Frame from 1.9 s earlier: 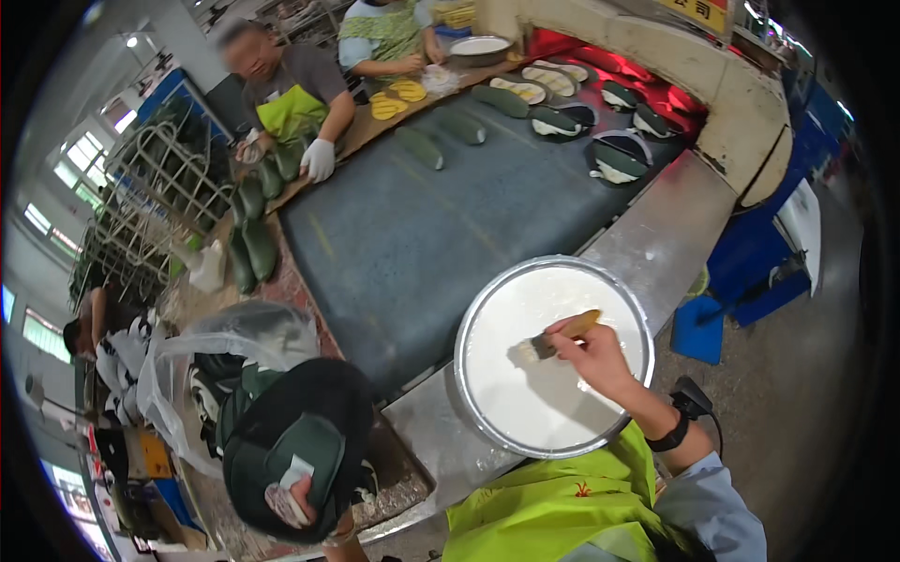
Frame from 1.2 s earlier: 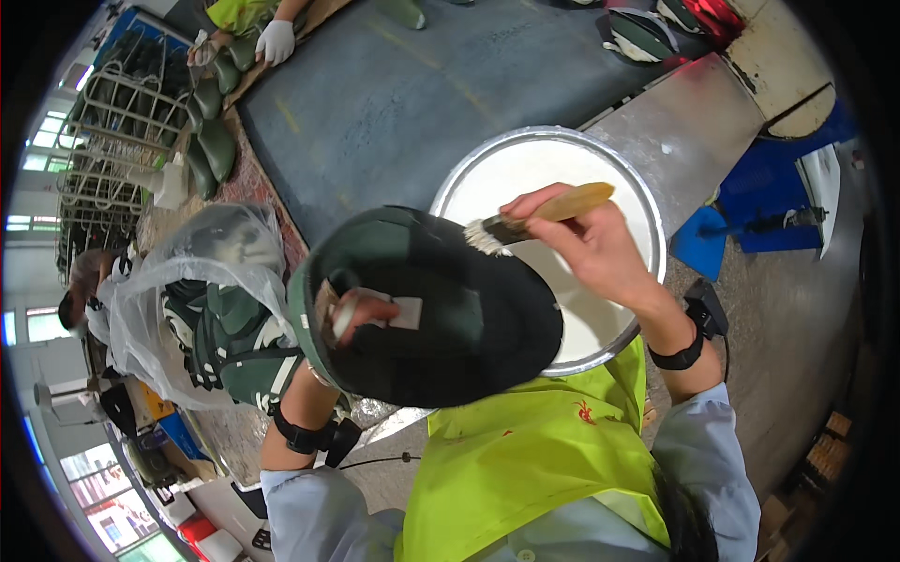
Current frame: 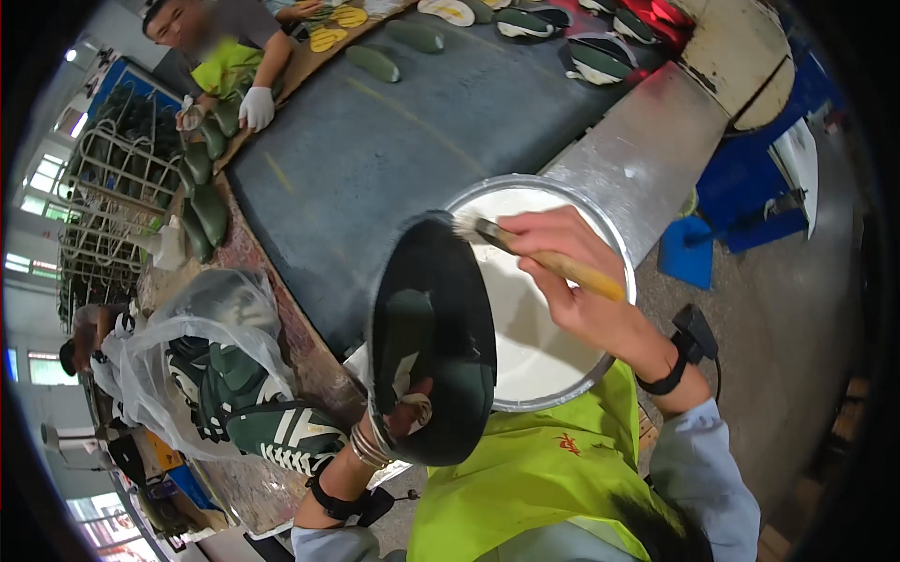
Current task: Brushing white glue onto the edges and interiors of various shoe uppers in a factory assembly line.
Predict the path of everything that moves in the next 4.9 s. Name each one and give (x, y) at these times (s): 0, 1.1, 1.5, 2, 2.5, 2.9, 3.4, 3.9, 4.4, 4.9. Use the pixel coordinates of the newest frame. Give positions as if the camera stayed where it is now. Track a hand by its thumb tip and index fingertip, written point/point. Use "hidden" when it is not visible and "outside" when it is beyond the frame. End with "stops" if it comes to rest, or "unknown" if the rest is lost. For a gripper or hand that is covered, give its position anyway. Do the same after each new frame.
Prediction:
wooden-handled glue brush: (534, 254) (513, 308) (533, 274) (620, 220) (669, 211) (649, 210) (611, 231) (603, 200) (581, 204) (613, 213)
green shoe upper with white stripes: (432, 337) (378, 259) (364, 268) (410, 130) (480, 60) stops
green shoe upper with white stripes: (285, 436) (285, 436) (285, 436) (285, 436) (285, 436) (285, 436) (285, 436) (285, 436) (299, 500) (325, 418)
left hand: (383, 387)/(415, 358) (363, 289)/(368, 271) (388, 289)/(388, 285) (395, 163)/(415, 169) (458, 115)/(464, 126) (392, 182)/(398, 178) (218, 391)/(214, 377) (205, 405)/(200, 398) (365, 488)/(327, 489) (337, 444)/(346, 435)
right hand: (522, 260)/(522, 241) (512, 310)/(497, 301) (528, 279)/(515, 271) (614, 220)/(606, 212) (669, 208)/(664, 201) (651, 212)/(643, 203) (624, 227)/(605, 210) (616, 197)/(605, 175) (594, 199)/(584, 177) (627, 210)/(610, 190)

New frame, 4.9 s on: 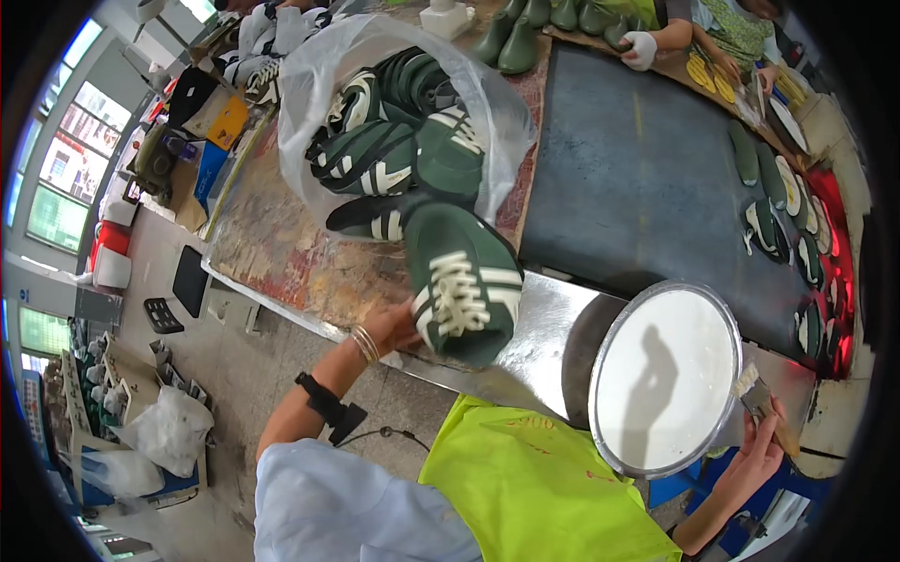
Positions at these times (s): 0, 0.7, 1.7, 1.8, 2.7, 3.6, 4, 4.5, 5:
wooden-handled glue brush: (766, 410) (773, 372) (758, 419) (754, 410) (716, 360) (686, 387) (751, 360) (696, 393) (698, 392)
green shoe upper with white stripes: (461, 284) (441, 313) stops
green shoe upper with white stripes: hidden hidden (422, 155) (413, 169) (624, 316) (670, 313) (658, 335) (695, 306) (692, 293)
left hand: (417, 304)/(427, 304) (454, 84)/(415, 51) (375, 163)/(397, 116) (365, 170)/(390, 121) (564, 306)/(575, 291) (615, 301)/(623, 281) (606, 345)/(611, 327) (630, 274)/(644, 281) (634, 253)/(640, 242)
right hand: (776, 418)/(774, 399) (784, 379)/(781, 360) (764, 417)/(764, 398) (758, 412)/(759, 395) (710, 359)/(706, 351) (690, 383)/(682, 376) (746, 360)/(746, 348) (694, 393)/(692, 381) (689, 393)/(698, 380)

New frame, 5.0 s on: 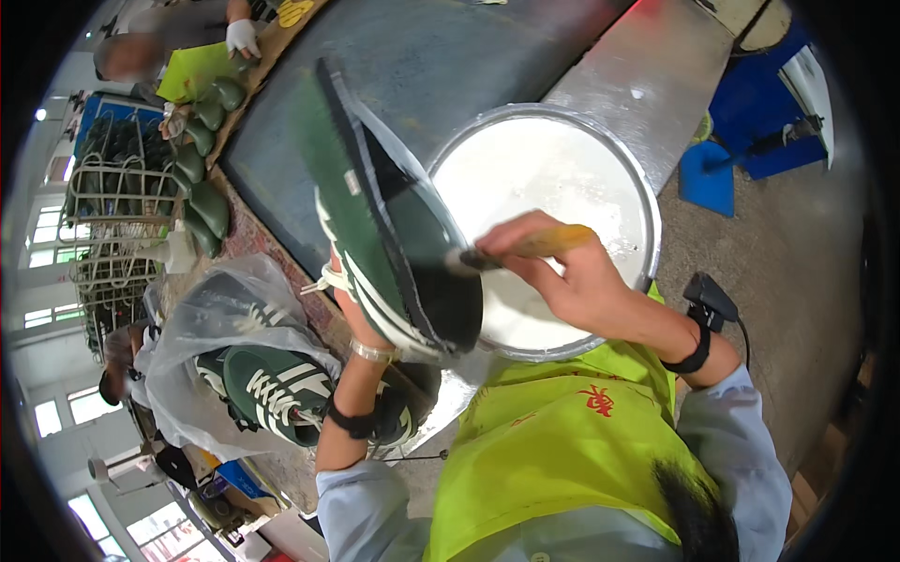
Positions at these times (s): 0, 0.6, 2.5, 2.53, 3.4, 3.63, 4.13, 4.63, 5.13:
wooden-handled glue brush: (520, 250) (580, 116) (697, 180) (690, 185) (626, 215) (612, 239) (538, 182) (509, 212) (554, 222)
green shoe upper with white stripes: (385, 416) (385, 416) (385, 416) (385, 416) (406, 427) (304, 483) (335, 361) (428, 331) (399, 322)
green shoe upper with white stripes: (394, 218) (375, 78) outside stops
left hand: (357, 249)/(356, 229) (367, 123)/(376, 122) (337, 294)/(342, 252) (322, 343)/(329, 298) (376, 447)/(366, 430) (349, 490)/(303, 462) (308, 437)/(322, 395) (405, 303)/(423, 283) (369, 311)/(366, 289)
right hand: (514, 264)/(499, 251) (578, 120)/(558, 117) (708, 181)/(692, 166) (705, 185)/(688, 170) (643, 214)/(618, 192) (617, 238)/(597, 221) (532, 189)/(532, 186) (507, 225)/(491, 216) (544, 233)/(539, 226)

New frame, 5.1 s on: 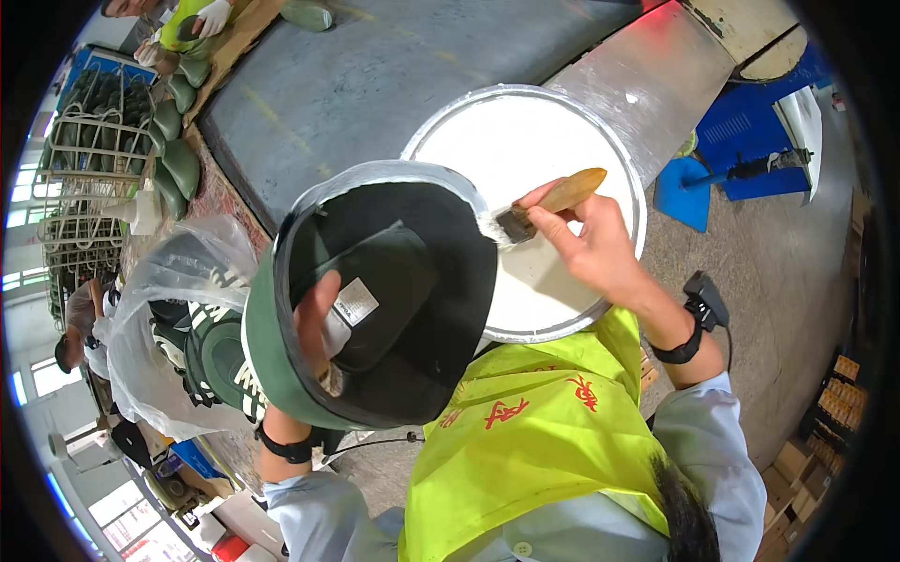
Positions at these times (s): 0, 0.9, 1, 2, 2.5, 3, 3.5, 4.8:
wooden-handled glue brush: (543, 207) (524, 223) (528, 214) (506, 159) (612, 124) (596, 117) (591, 152) (531, 195)
green shoe upper with white stripes: (373, 295) (385, 221) (394, 213) (310, 215) (375, 58) (388, 14) stops
green shoe upper with white stripes: (228, 362) (228, 362) (228, 362) (228, 362) (228, 362) (228, 362) (261, 385) (300, 340)
left hand: (339, 281)/(336, 258) (376, 270)/(373, 254) (378, 262)/(378, 248) (334, 238)/(328, 215) (368, 74)/(377, 67) (351, 143)/(365, 133) (300, 414)/(265, 384) (297, 385)/(278, 395)
right hand: (532, 216)/(526, 209) (513, 229)/(504, 219) (517, 221)/(508, 206) (494, 168)/(481, 154) (604, 125)/(596, 112) (607, 111)/(592, 101) (607, 147)/(581, 129) (525, 196)/(516, 188)

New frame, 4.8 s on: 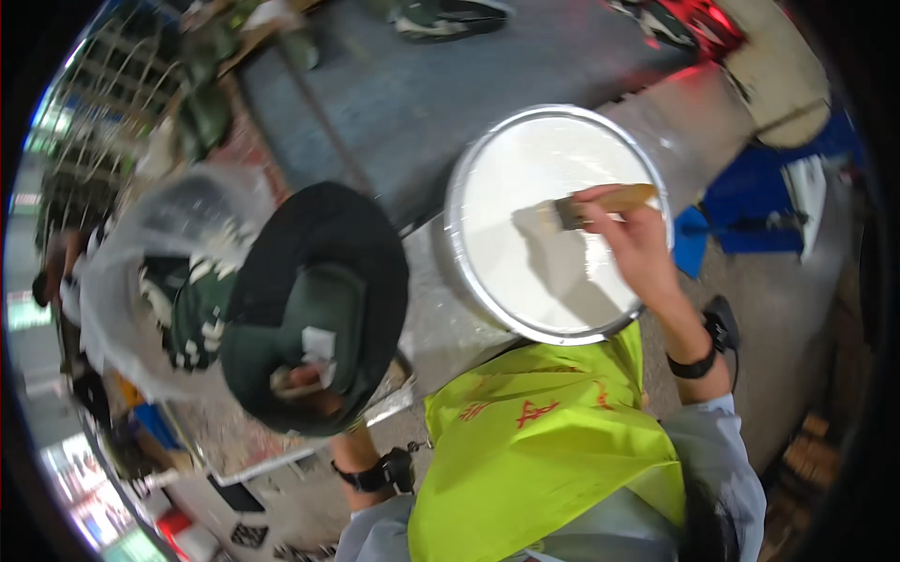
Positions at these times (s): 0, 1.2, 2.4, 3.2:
wooden-handled glue brush: (598, 207) (598, 224) (590, 235) (588, 258)
green shoe upper with white stripes: (316, 309) (414, 258) (473, 209) (413, 162)
left hand: (302, 357)/(281, 364) (378, 287)/(385, 262) (429, 226)/(440, 219) (426, 187)/(420, 174)
right hand: (594, 206)/(584, 198) (591, 227)/(585, 220) (587, 236)/(581, 224) (583, 261)/(571, 248)

